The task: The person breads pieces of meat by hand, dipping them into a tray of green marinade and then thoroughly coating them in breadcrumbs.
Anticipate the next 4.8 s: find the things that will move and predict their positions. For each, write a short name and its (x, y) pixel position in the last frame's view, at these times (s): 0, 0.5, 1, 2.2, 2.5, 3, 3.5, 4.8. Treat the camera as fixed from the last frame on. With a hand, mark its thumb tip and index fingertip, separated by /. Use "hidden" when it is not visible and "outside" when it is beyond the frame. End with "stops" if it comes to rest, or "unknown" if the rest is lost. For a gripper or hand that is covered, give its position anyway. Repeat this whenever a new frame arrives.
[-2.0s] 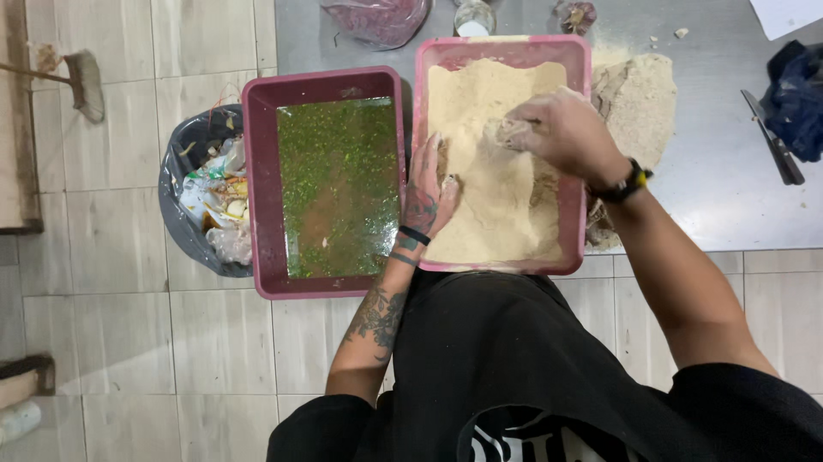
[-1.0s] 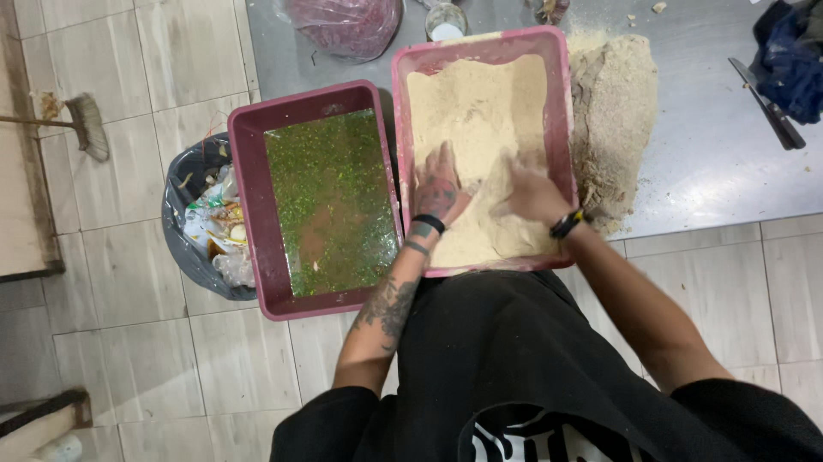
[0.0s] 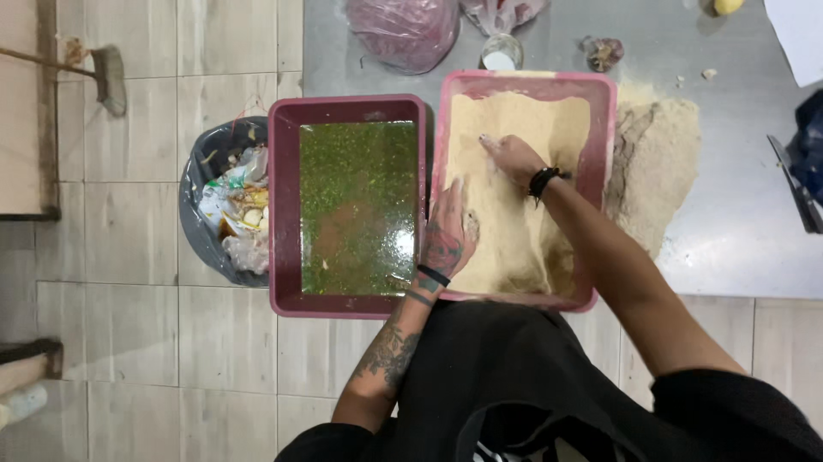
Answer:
thin breaded meat cutlet: hidden hidden hidden (522, 187) (513, 223) (529, 221) (530, 210) (364, 222)
left hand: (471, 223)/(462, 183) (475, 224)/(460, 183) (475, 221)/(457, 181) (431, 257)/(406, 211) (506, 231)/(506, 173) (514, 224)/(520, 167) (479, 233)/(481, 170) (335, 276)/(309, 239)
right hand: (473, 144)/(494, 176) (469, 160)/(491, 185) (461, 192)/(481, 215) (537, 192)/(531, 165) (523, 231)/(522, 211) (537, 230)/(539, 216) (530, 221)/(531, 206) (376, 237)/(375, 235)

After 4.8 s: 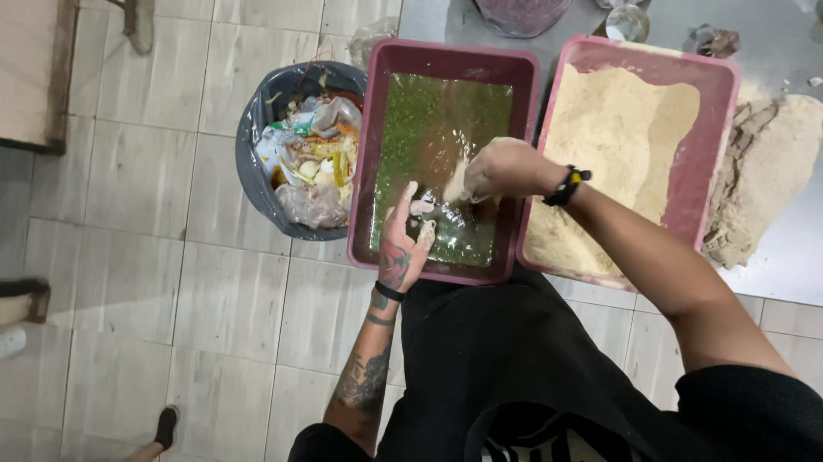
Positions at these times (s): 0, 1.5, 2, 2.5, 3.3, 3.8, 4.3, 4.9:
thin breaded meat cutlet: (457, 184) (457, 160) (625, 167) (605, 187) (605, 187) hidden hidden hidden
left hand: (431, 232)/(412, 190) (443, 163)/(430, 116) (594, 194)/(600, 133) (603, 143)/(585, 104) (574, 195)/(570, 167) (566, 218)/(552, 192) (574, 194)/(578, 155) (591, 199)/(569, 153)
right hand: (473, 199)/(471, 197) (466, 139)/(466, 134) (669, 137)/(670, 130) (654, 110)/(668, 94) (637, 191)/(626, 186) (590, 255)/(607, 228) (571, 188)/(575, 210) (580, 128)/(589, 164)

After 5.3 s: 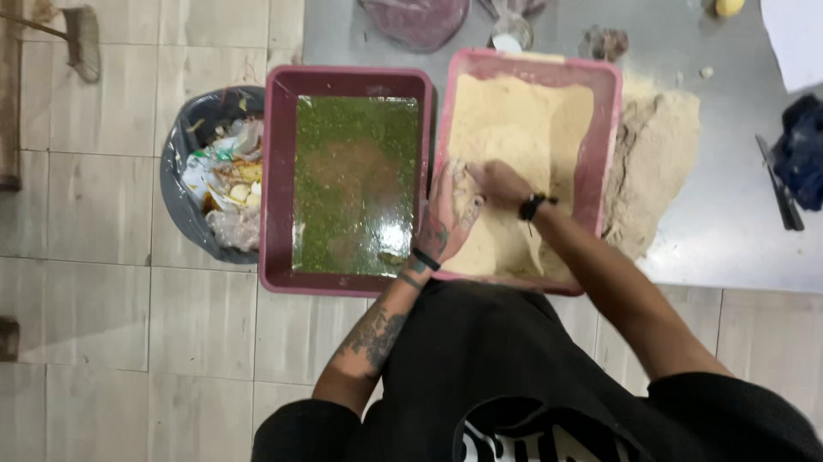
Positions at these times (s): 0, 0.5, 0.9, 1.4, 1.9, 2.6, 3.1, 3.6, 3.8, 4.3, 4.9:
thin breaded meat cutlet: hidden hidden hidden hidden (524, 152) (516, 189) hidden hidden hidden hidden hidden
left hand: (481, 204)/(456, 166) (482, 204)/(458, 164) (484, 206)/(459, 164) (484, 205)/(457, 160) (483, 206)/(458, 160) (512, 113)/(517, 97) (478, 208)/(473, 163) (473, 212)/(471, 172) (479, 211)/(472, 170) (485, 207)/(466, 171) (490, 216)/(469, 171)
right hand: (476, 200)/(471, 181) (474, 167)/(489, 193) (483, 128)/(501, 163) (499, 173)/(510, 145) (534, 179)/(530, 163) (521, 93)/(531, 75) (527, 237)/(535, 217) (485, 148)/(507, 175) (481, 133)/(499, 168) (466, 211)/(469, 193) (469, 145)/(491, 169)

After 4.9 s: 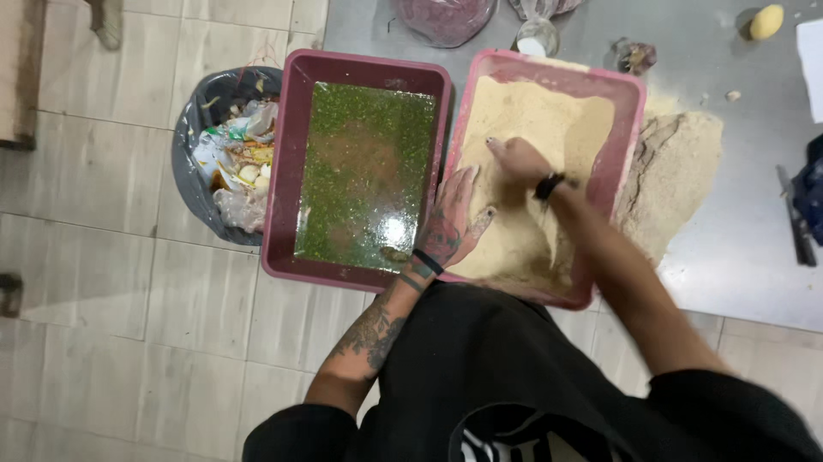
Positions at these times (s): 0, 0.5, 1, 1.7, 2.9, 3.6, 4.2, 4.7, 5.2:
thin breaded meat cutlet: hidden hidden hidden hidden hidden (540, 191) (545, 196) (709, 159) (809, 251)
right hand: (482, 148)/(501, 174) (502, 124)/(510, 166) (482, 170)/(498, 199) (498, 165)/(511, 198) (511, 152)/(524, 159) (521, 178)/(528, 167) (546, 176)/(558, 166) (742, 145)/(766, 129) outside

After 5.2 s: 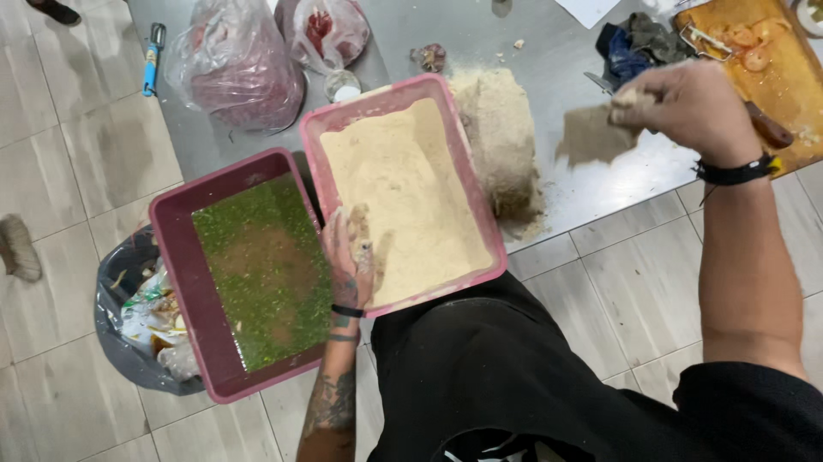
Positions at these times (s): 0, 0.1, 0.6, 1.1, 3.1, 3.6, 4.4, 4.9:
thin breaded meat cutlet: (598, 132) (602, 159) (559, 158) stops
left hand: (367, 249)/(345, 218) (370, 251)/(347, 219) (380, 252)/(346, 219) (350, 260)/(327, 222) (150, 339)/(112, 340) (142, 323)/(148, 312) (135, 323)/(143, 312) (99, 329)/(134, 324)
right hand: (618, 120)/(622, 111) (610, 135)/(616, 138) (546, 117)/(551, 101) (375, 200)/(358, 182) (52, 381)/(56, 387) (131, 366)/(115, 384) (146, 348)/(156, 332) (107, 348)/(105, 330)

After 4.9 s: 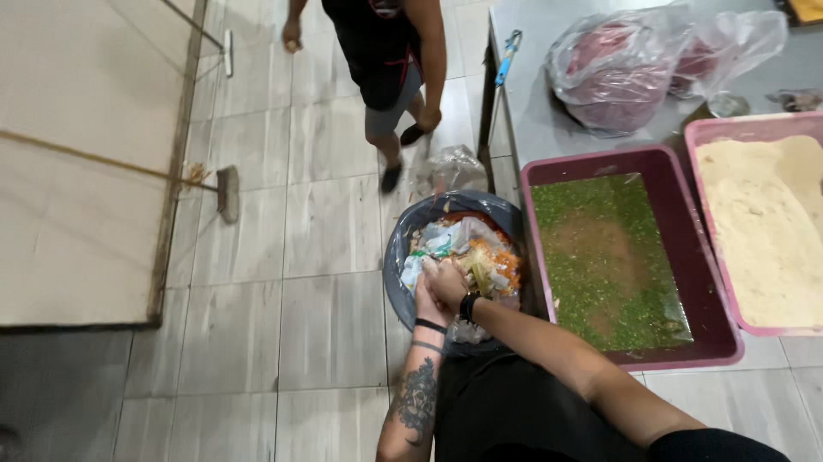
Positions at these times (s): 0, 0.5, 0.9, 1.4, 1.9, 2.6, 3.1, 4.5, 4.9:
left hand: (431, 261)/(452, 267) (412, 264)/(436, 260) (404, 268)/(434, 263) (469, 285)/(472, 264) (438, 284)/(457, 283) (400, 282)/(432, 255) (556, 318)/(552, 271) (787, 309)/(738, 282) (793, 307)/(750, 274)
right hand: (419, 282)/(416, 266) (411, 277)/(401, 256) (414, 272)/(422, 276) (432, 304)/(440, 295) (404, 320)/(416, 319) (468, 361)/(450, 301) (676, 401)/(632, 346) outside outside

